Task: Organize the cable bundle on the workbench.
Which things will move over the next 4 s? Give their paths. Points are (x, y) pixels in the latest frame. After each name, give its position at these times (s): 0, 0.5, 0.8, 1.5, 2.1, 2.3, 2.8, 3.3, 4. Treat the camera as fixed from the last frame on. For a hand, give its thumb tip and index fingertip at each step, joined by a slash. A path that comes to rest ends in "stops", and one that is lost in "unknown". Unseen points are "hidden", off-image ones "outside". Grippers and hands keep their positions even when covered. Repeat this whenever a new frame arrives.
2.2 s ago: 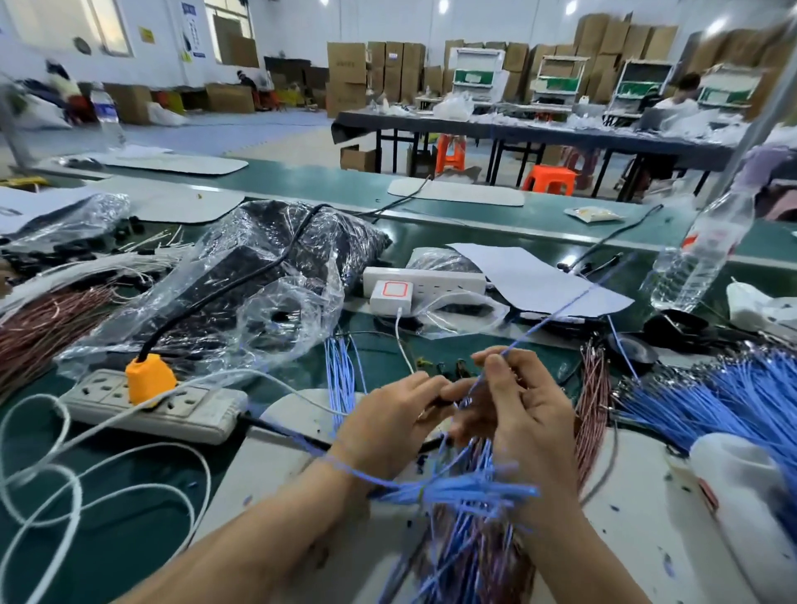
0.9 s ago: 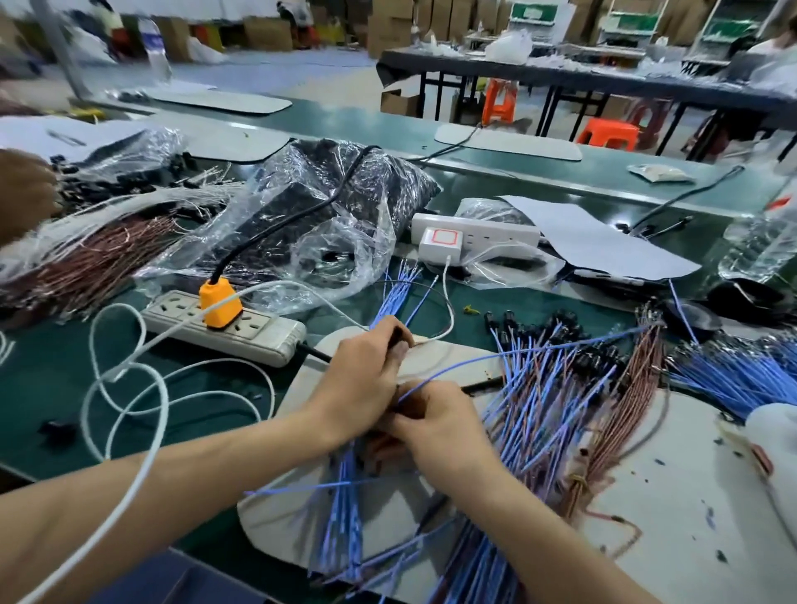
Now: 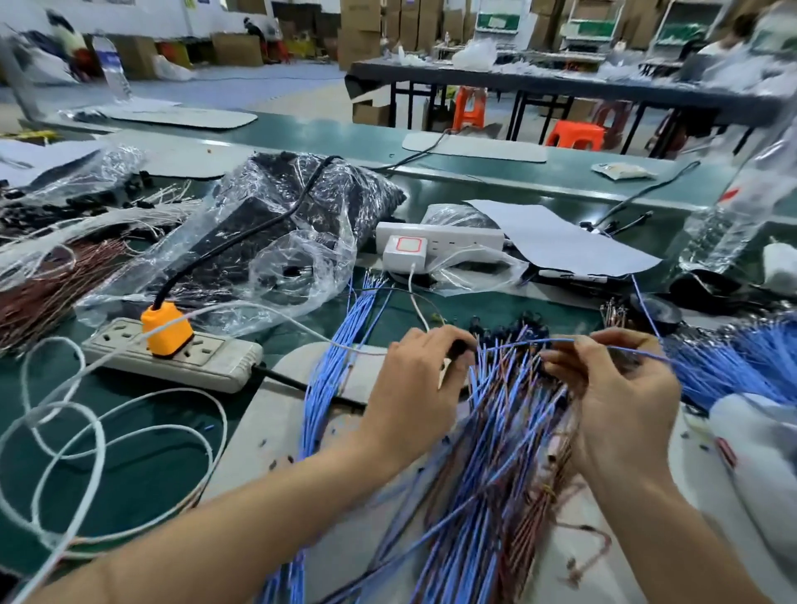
single blue wire: (579, 342) (634, 376) (628, 373) (622, 408) (641, 429) (655, 418) (625, 411) (461, 405) (495, 410)
small black socket: (457, 349) (464, 357) (461, 354) (478, 356) (489, 372) (491, 375) (485, 376) (427, 309) (457, 326)
left hand: (469, 352)/(474, 345) (485, 359)/(491, 364) (483, 361)/(482, 328) (492, 367)/(494, 348) (498, 375)/(502, 355) (505, 378)/(511, 357) (505, 385)/(509, 364) (439, 316)/(439, 310) (481, 336)/(477, 326)
right hand: (581, 334)/(598, 336) (537, 348)/(542, 346) (548, 345)/(519, 346) (594, 369)/(552, 357) (563, 353)/(522, 362) (553, 348)/(513, 370) (494, 357)/(470, 339) (451, 421)/(460, 399) (469, 387)/(456, 416)

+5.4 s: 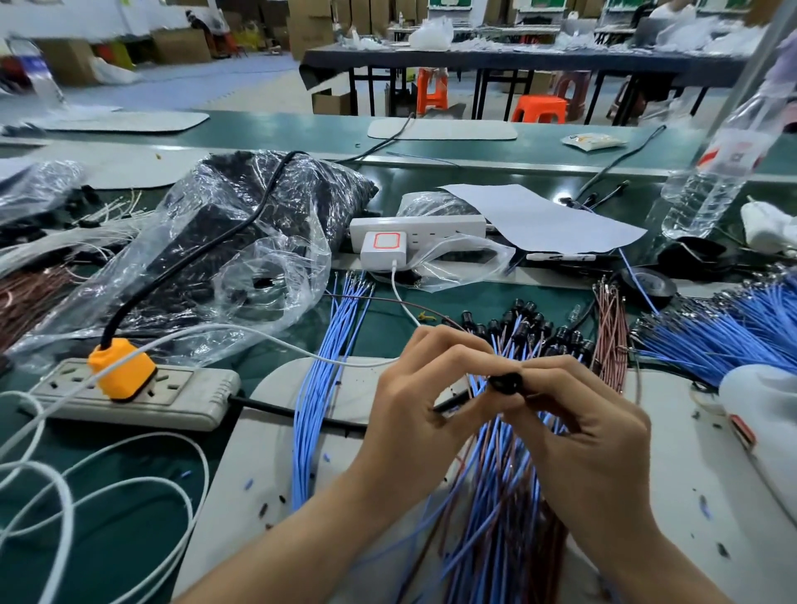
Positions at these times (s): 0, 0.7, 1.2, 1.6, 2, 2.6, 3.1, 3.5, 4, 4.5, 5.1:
single blue wire: (536, 473) hidden hidden hidden hidden hidden (563, 509) (569, 520) (567, 517) (530, 447) (537, 456)
small black socket: (506, 384) (504, 390) (507, 390) (504, 389) (504, 389) (503, 384) (502, 386) (508, 393) (498, 384) (466, 357) (463, 357)
single brown wire: (417, 306) (417, 306) (417, 306) (417, 306) (417, 306) (417, 306) (417, 306) (417, 306) (417, 306) (428, 292) (428, 299)
left hand: (515, 383)/(512, 358) (508, 390)/(507, 370) (514, 393)/(506, 370) (512, 390)/(505, 371) (509, 390)/(503, 369) (514, 391)/(505, 369) (513, 392)/(511, 369) (511, 394)/(504, 376) (501, 388)/(490, 372) (483, 361)/(462, 354) (477, 364)/(463, 362)
right hand: (496, 388)/(496, 377) (494, 391)/(502, 392) (487, 395)/(492, 394) (479, 394)/(485, 380) (482, 390)/(487, 377) (498, 390)/(496, 367) (495, 391)/(490, 366) (493, 393)/(482, 375) (466, 391)/(472, 385) (432, 271)/(433, 271) (449, 270)/(458, 267)

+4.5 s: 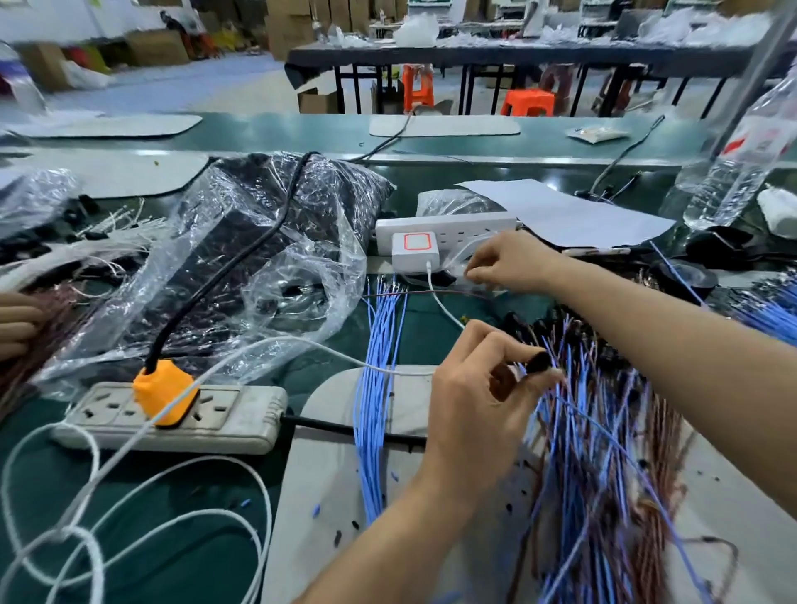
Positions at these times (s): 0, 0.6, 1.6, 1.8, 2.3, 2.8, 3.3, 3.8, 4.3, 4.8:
single blue wire: (623, 455) (633, 464) (683, 498) (680, 488) (683, 496) (678, 504) (667, 508) (670, 500) (673, 503) (682, 506)
small black socket: (538, 362) (535, 362) (566, 392) (567, 390) (580, 407) (584, 406) (588, 402) (575, 389) (575, 396) (581, 402)
single brown wire: (479, 294) (500, 302) (553, 316) (548, 317) (542, 323) (541, 326) (548, 322) (553, 318) (545, 319) (539, 327)
left hand: (557, 365)/(532, 359) (549, 368)/(538, 368) (581, 405)/(581, 382) (573, 404)/(575, 377) (587, 405)/(584, 382) (588, 409)/(581, 386) (583, 411)/(589, 385) (573, 397)/(581, 374) (580, 404)/(586, 373) (588, 406)/(588, 378)
right hand: (468, 271)/(467, 271) (496, 270)/(506, 267) (593, 394)/(592, 375) (606, 392)/(595, 372) (623, 411)/(601, 396) (622, 406)/(603, 400) (629, 398)/(616, 395) (642, 389)/(628, 374) (604, 401)/(610, 393) (621, 401)/(607, 396)

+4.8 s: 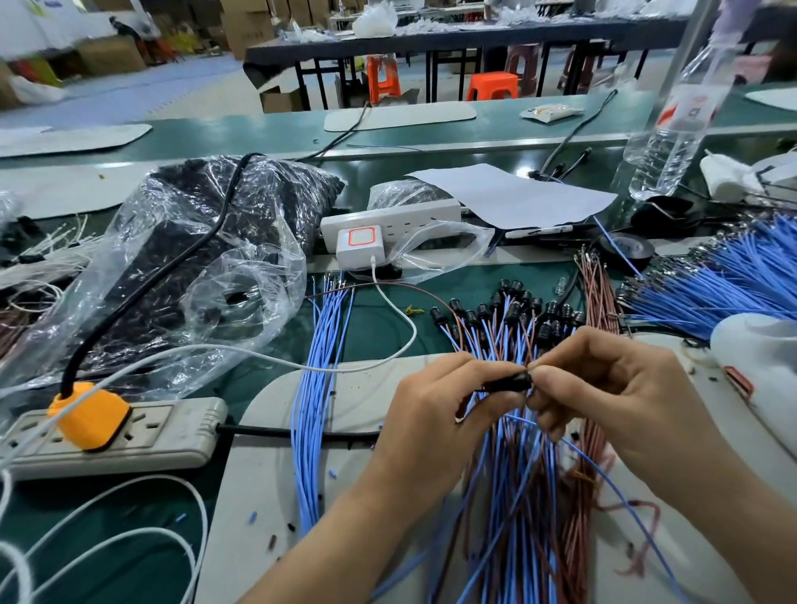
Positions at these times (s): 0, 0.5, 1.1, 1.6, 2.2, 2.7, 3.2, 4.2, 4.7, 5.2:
single blue wire: (603, 476) (598, 486) (591, 493) (594, 502) (561, 506) (508, 509) (494, 502) (504, 492) hidden hidden
small black socket: (511, 384) (517, 390) (512, 392) (523, 408) (518, 382) (520, 389) (522, 396) (585, 312) (561, 327) hidden
single brown wire: (453, 314) (450, 314) (446, 313) (447, 325) (446, 320) (443, 327) (443, 323) hidden hidden hidden
single blue wire: hidden hidden hidden hidden hidden hidden hidden hidden (322, 323) (393, 350)
left hand: (516, 386)/(517, 359) (522, 391)/(520, 364) (519, 394)/(513, 372) (535, 420)/(523, 398) (528, 390)/(523, 374) (519, 396)/(529, 383) (527, 403)/(534, 399) (406, 455)/(409, 439) (303, 365)/(326, 331) (339, 355)/(358, 348)
right hand: (538, 380)/(530, 375) (542, 391)/(536, 397) (540, 401)/(531, 396) (541, 412)/(536, 417) (539, 377)/(526, 383) (538, 377)/(544, 390) (532, 384)/(553, 401) (573, 322)/(589, 284) (547, 355)/(546, 323) (453, 363)/(448, 384)

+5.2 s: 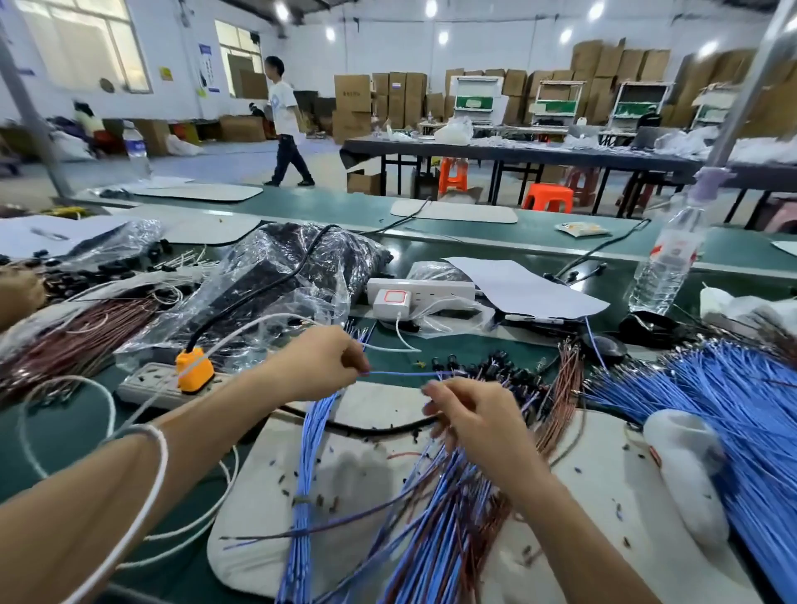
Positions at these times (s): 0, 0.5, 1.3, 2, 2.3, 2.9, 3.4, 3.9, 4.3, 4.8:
single blue wire: (392, 372) (442, 374) (428, 373) (474, 377) (487, 379) (493, 375) (507, 361) (601, 399) (590, 395) (562, 407)
small black socket: hidden hidden hidden hidden hidden hidden (349, 423) (444, 374) (458, 385) (462, 392)
left hand: (356, 366)/(370, 366) (384, 419)/(372, 418) (382, 474)/(358, 478) (364, 469)/(354, 471) (289, 346)/(290, 340) unknown
right hand: (427, 383)/(422, 400) (407, 373)/(379, 403) (409, 383)/(404, 383) (480, 362)/(458, 365) (472, 371)/(452, 366) (467, 371)/(445, 368) (485, 353)/(455, 360) (521, 387)/(495, 392) (547, 377)/(513, 383) (528, 391)/(499, 402)

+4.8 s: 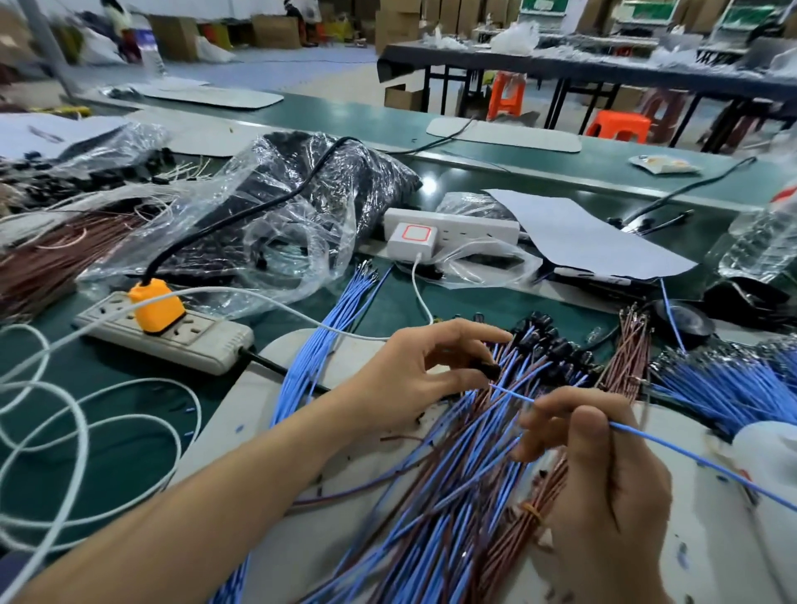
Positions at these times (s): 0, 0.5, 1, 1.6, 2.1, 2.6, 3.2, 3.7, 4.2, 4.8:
single blue wire: (648, 436) (639, 440) (639, 440) (649, 436) (650, 413) (654, 379) (648, 351) (645, 359) (652, 387) (658, 436)
small black socket: (487, 370) (487, 367) (486, 372) (497, 385) (493, 384) (498, 389) (520, 394) (516, 399) (501, 383) (501, 381)
left hand: (483, 378)/(505, 344) (486, 374)/(498, 358) (492, 385)/(494, 362) (501, 397)/(513, 372) (498, 396)/(509, 370) (496, 399)/(495, 376) (501, 394)/(510, 378) (492, 374)/(502, 379) (490, 382)/(505, 368) (495, 380)/(503, 365)
right hand: (592, 400)/(542, 407) (590, 402)/(539, 407) (588, 401)/(536, 405) (579, 391)/(536, 391) (556, 370)/(520, 383) (516, 395)/(522, 390) (533, 398)/(538, 401) (530, 405)/(541, 405) (552, 381)/(531, 378) (557, 392)/(537, 394)

